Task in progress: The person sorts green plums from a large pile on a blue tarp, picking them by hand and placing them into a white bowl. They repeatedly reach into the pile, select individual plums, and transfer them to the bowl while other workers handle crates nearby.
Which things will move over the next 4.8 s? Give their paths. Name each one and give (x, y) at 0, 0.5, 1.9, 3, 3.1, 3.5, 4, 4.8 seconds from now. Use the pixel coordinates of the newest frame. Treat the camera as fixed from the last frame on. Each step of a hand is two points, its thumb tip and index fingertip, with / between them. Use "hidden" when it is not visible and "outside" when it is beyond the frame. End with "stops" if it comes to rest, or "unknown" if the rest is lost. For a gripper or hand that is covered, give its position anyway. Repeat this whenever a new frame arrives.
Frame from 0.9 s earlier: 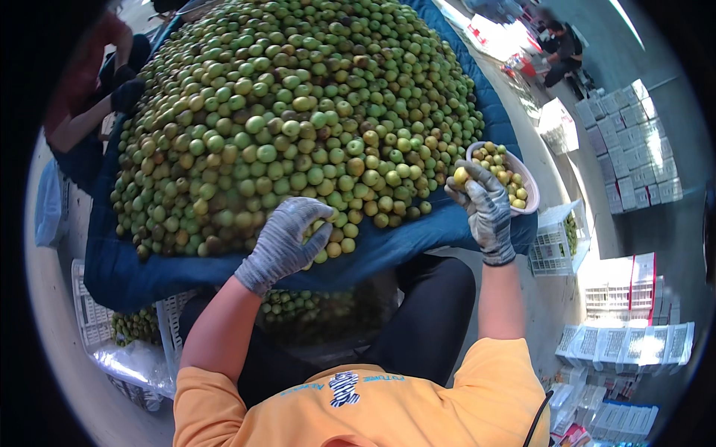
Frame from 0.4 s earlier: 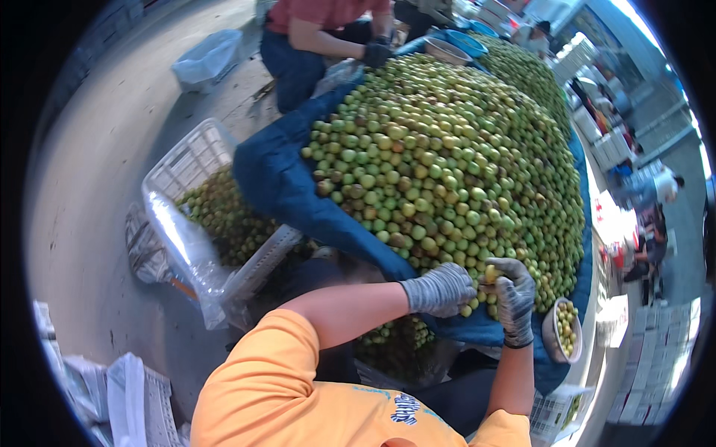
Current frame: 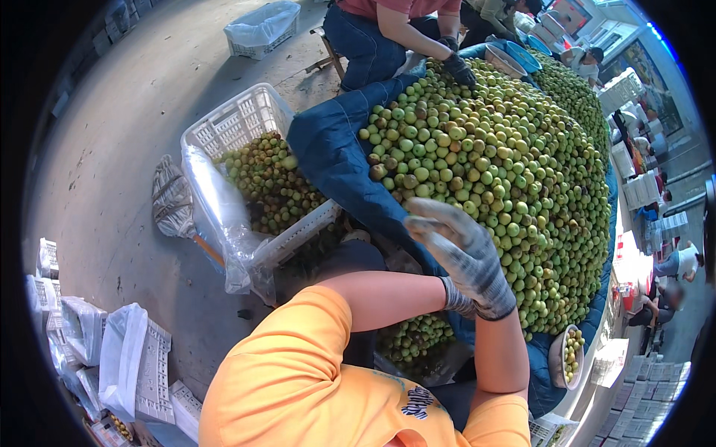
bunch of green plums: hidden hidden hidden (550, 245) (552, 237) (536, 178) hidden hidden
left hand: (482, 304)/(485, 299) (492, 298)/(503, 291) (477, 299)/(493, 285) (503, 289)/(521, 260) (504, 288)/(521, 260) (501, 285)/(525, 256) (499, 284)/(529, 257) (502, 282)/(531, 256)
right hand: (430, 241)/(424, 202) (559, 349)/(567, 353) (582, 302)/(580, 305) (572, 243)/(572, 240) (574, 237)/(574, 234) (554, 172)/(560, 172) (591, 259)/(587, 260) (567, 282)/(562, 274)

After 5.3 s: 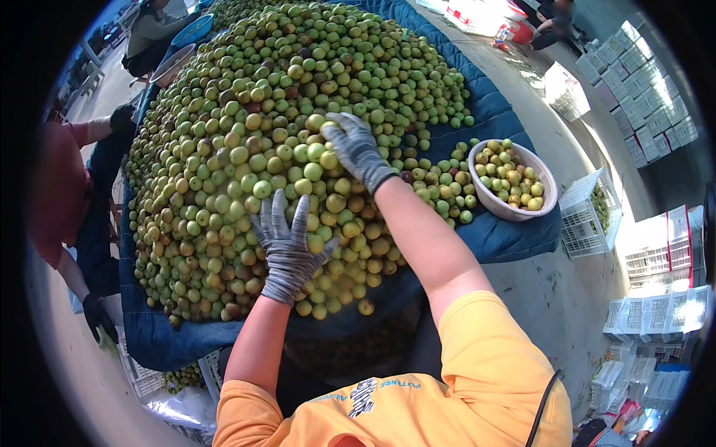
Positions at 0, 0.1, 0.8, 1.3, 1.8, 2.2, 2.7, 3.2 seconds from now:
bunch of green plums: (317, 151) (297, 155) hidden hidden hidden hidden hidden hidden
bunch of green plums: hidden hidden hidden (454, 193) (454, 193) (454, 193) (438, 208) (409, 222)
left hand: (333, 239)/(307, 197) (333, 238)/(308, 196) (312, 254)/(301, 222) (418, 184)/(428, 160) (488, 135)/(480, 143) (493, 148)/(476, 159) (479, 195)/(452, 194) (433, 210)/(417, 190)
right hand: (322, 129)/(325, 120) (295, 142)/(302, 123) (461, 200)/(461, 188) (459, 217)/(470, 199) (455, 225)/(473, 195) (454, 227)/(477, 194) (426, 219)/(457, 190) (411, 210)/(425, 189)

